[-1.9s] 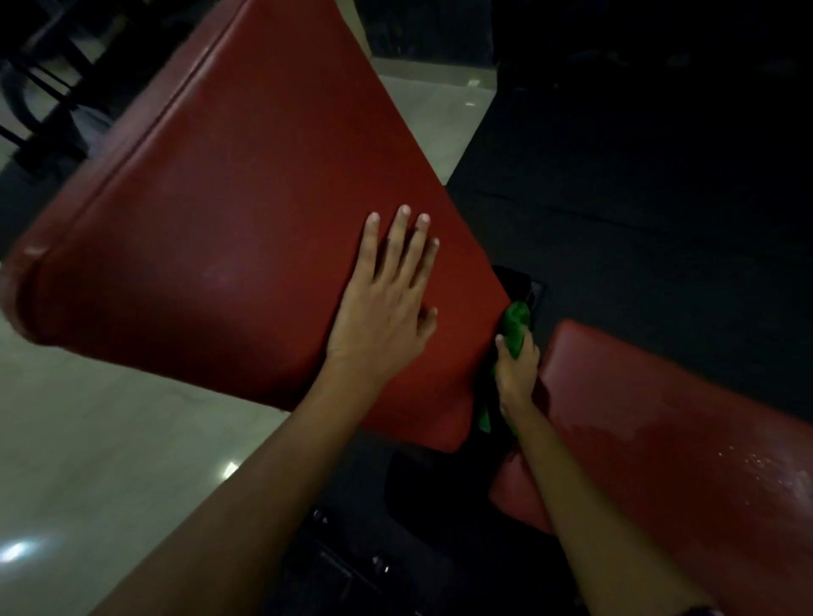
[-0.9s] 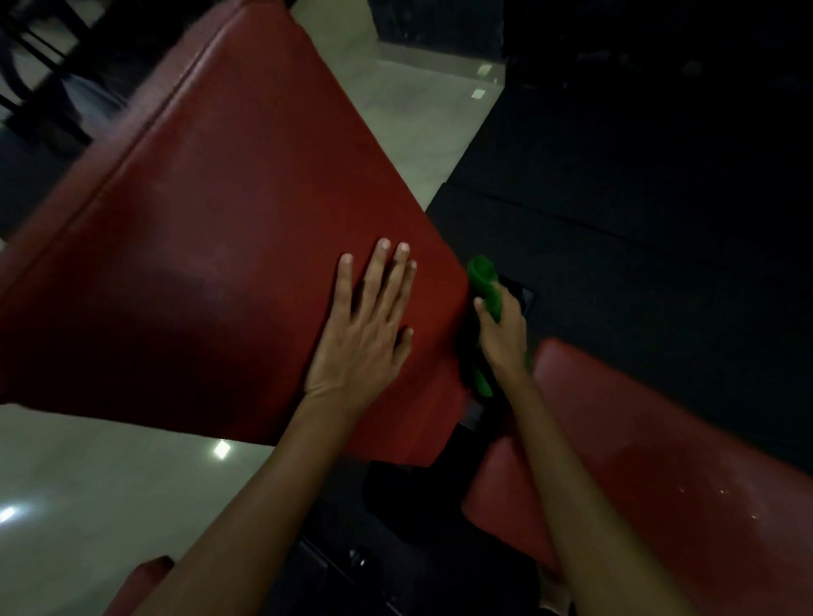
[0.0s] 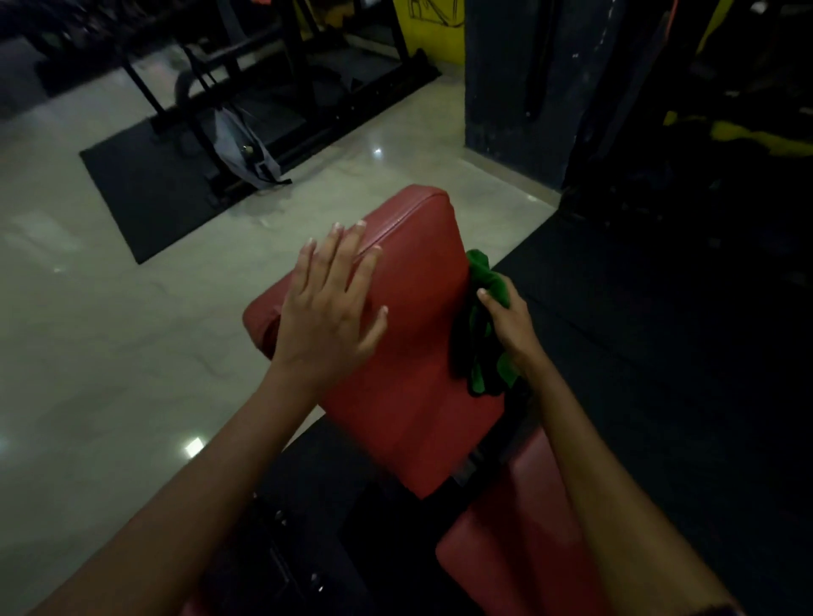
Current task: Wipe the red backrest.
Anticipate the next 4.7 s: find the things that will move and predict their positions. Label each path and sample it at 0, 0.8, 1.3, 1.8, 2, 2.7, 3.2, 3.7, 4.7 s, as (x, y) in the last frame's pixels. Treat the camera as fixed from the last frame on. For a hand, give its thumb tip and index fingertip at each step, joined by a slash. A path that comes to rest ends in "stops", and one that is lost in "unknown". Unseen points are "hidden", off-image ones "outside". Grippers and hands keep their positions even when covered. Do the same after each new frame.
green cloth: (483, 311) (408, 194) (380, 232) (374, 236) (348, 272) (295, 352) (297, 363) (308, 394) (363, 468)
left hand: (376, 301)/(358, 246) (359, 303)/(333, 256) (338, 326)/(337, 266) (288, 352)/(293, 292) (284, 358)/(279, 289) (276, 353)/(273, 282) (269, 310)/(283, 290) (257, 322)/(302, 289) (300, 362)/(279, 293)
right hand: (482, 294)/(479, 280) (416, 195)/(410, 163) (373, 242)/(364, 206) (358, 248)/(366, 207) (340, 274)/(347, 230) (289, 376)/(286, 321) (306, 397)/(277, 360) (312, 420)/(292, 394) (368, 490)/(356, 456)

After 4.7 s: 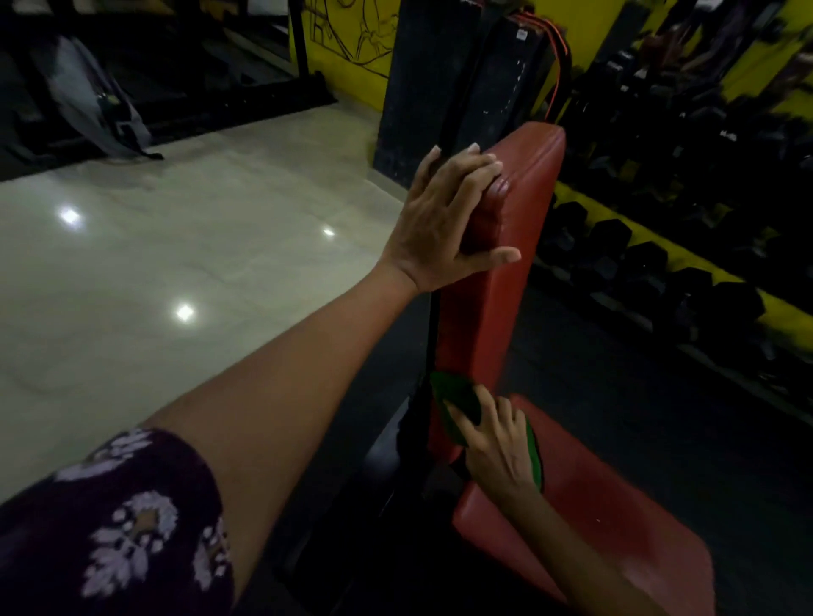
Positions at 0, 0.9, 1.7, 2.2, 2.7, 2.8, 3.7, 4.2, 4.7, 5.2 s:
green cloth: (462, 404) (452, 413) (467, 482) (489, 390) (482, 413) (486, 420) (506, 358) (526, 295) (508, 357) (556, 524)
left hand: (520, 239)/(495, 168) (507, 288)/(465, 220) (503, 289)/(471, 224) (492, 365)/(522, 326) (510, 369)/(522, 333) (511, 373)/(524, 336) (514, 358)/(525, 325) (514, 357)/(526, 325) (514, 352)/(511, 329) (510, 462)/(506, 414)
right hand: (474, 425)/(449, 394) (461, 426)/(443, 415) (473, 522)/(461, 479) (478, 386)/(491, 376) (475, 411)/(479, 401) (478, 417)/(481, 410) (501, 357)/(501, 353) (518, 297)/(518, 279) (498, 362)/(503, 347) (544, 495)/(540, 485)

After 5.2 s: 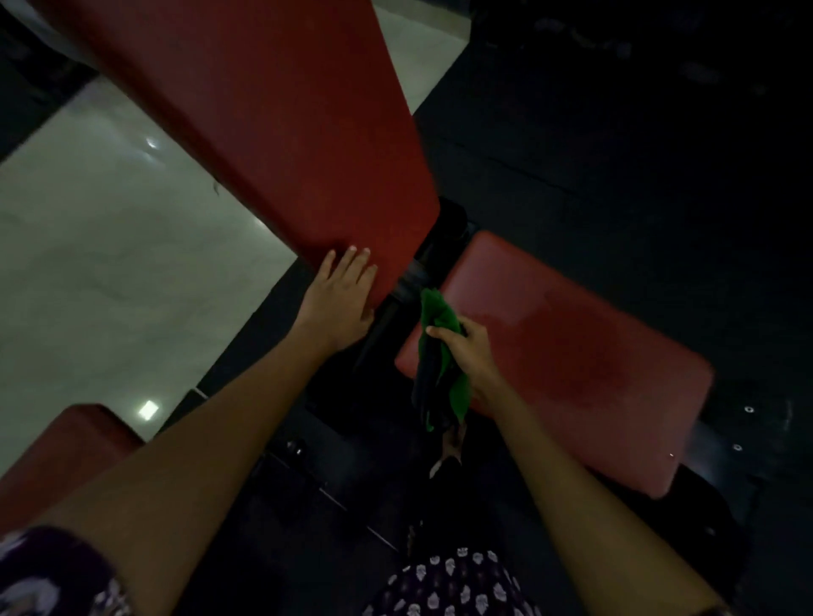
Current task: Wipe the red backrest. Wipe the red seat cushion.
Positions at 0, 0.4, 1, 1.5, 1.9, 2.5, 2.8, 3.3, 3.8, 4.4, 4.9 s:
green cloth: (441, 358) (599, 470) (639, 447) (637, 447) (653, 420) (656, 391) (652, 373) (646, 385) (601, 440) (601, 429) (615, 393)
left hand: (372, 304)/(371, 255) (461, 450)/(457, 395) (582, 426)/(567, 385) (578, 425)/(564, 387) (581, 432)/(566, 387) (583, 436)/(567, 385) (584, 431)/(569, 383) (545, 402)/(528, 356) (533, 390)/(527, 356) (523, 379)/(526, 361) (495, 362)/(457, 341)
right hand: (427, 332)/(430, 323) (572, 434)/(574, 406) (623, 466)/(632, 433) (620, 460)/(641, 433) (648, 420)/(659, 396) (650, 396)/(658, 368) (619, 367)/(626, 342) (598, 375)/(598, 347) (583, 447)/(557, 420) (547, 434)/(524, 412) (547, 385)/(539, 358)

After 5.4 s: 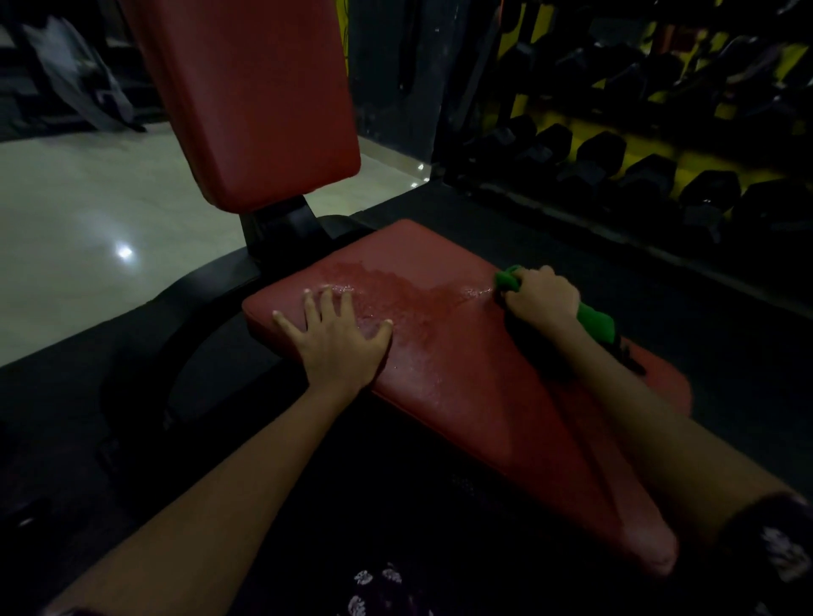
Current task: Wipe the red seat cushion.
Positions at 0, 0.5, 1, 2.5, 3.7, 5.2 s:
green cloth: (565, 320) (510, 293) (464, 254) (474, 337) (414, 279) (356, 309)
left hand: (386, 319)/(344, 290) (357, 294)/(312, 270) (353, 298)/(311, 266) (349, 300)/(312, 268) (324, 307)/(297, 272) (274, 323)/(247, 290)
right hand: (509, 289)/(518, 274) (474, 267)/(476, 255) (435, 237)/(429, 220) (417, 355)/(385, 321) (365, 262)/(356, 238) (303, 315)/(273, 284)

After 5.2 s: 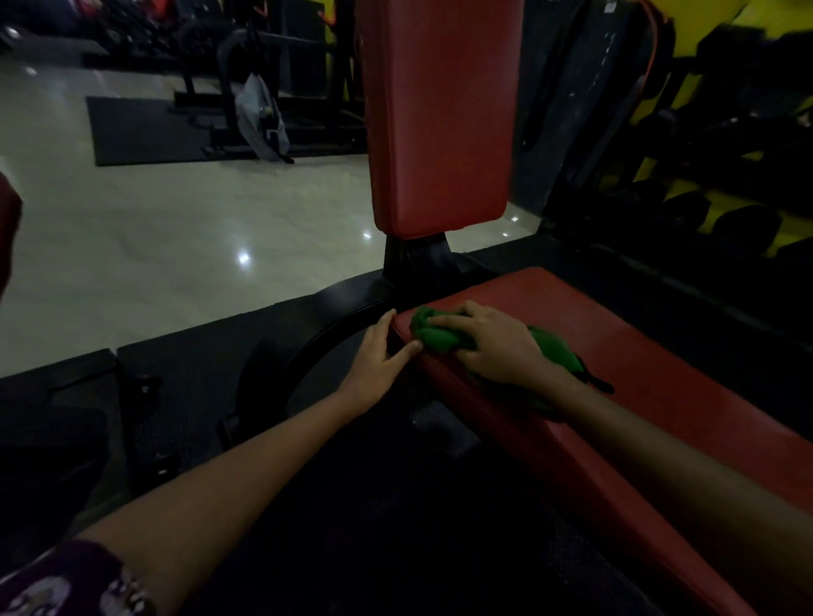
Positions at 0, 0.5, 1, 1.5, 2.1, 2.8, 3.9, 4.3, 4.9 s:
green cloth: (502, 345) (488, 338) (553, 350) (625, 444) (774, 583) outside (770, 403) outside outside
left hand: (419, 343)/(397, 308) (392, 340)/(395, 312) (419, 303)/(412, 306) (443, 302)/(442, 294) (465, 336)/(450, 314) (542, 392)/(535, 363) (686, 437)/(662, 428) (666, 426)/(645, 427) (672, 430)/(647, 444)
right hand: (449, 341)/(426, 307) (436, 320)/(410, 294) (525, 333)/(502, 306) (536, 461)/(494, 409) (656, 607)/(608, 507) outside/(789, 517) (682, 360)/(675, 336) outside outside

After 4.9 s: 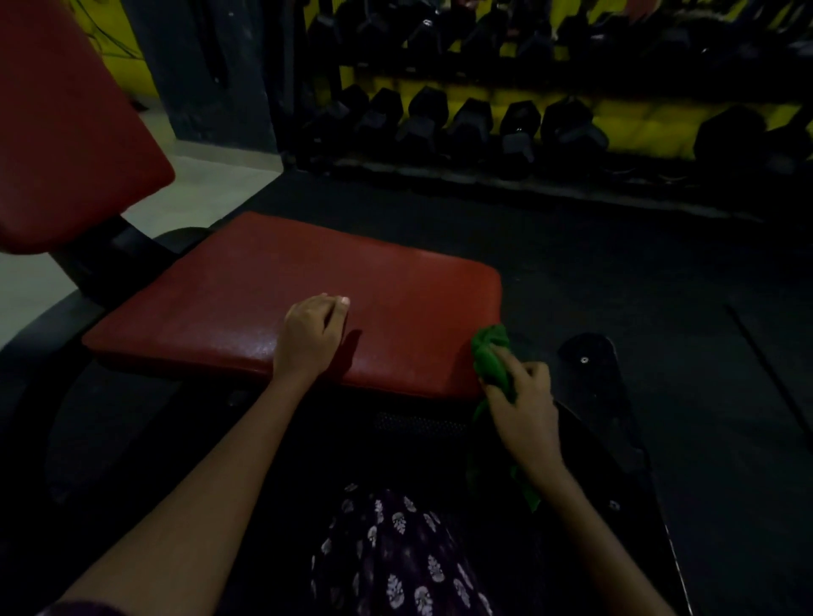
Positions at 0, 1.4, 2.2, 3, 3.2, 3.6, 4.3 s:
green cloth: (493, 375) (447, 338) (513, 411) (386, 378) (310, 363) (333, 373) (256, 358)
left hand: (342, 299)/(343, 316) (319, 311)/(315, 298) (253, 369)/(246, 320) (143, 357)/(142, 331) (132, 353)/(118, 326) (135, 352)/(80, 323) (92, 335)/(103, 325)
right hand: (485, 380)/(490, 340) (409, 356)/(382, 326) (452, 435)/(426, 407) (301, 406)/(284, 394) (255, 391)/(219, 381) (289, 397)/(240, 377) (194, 377)/(165, 370)

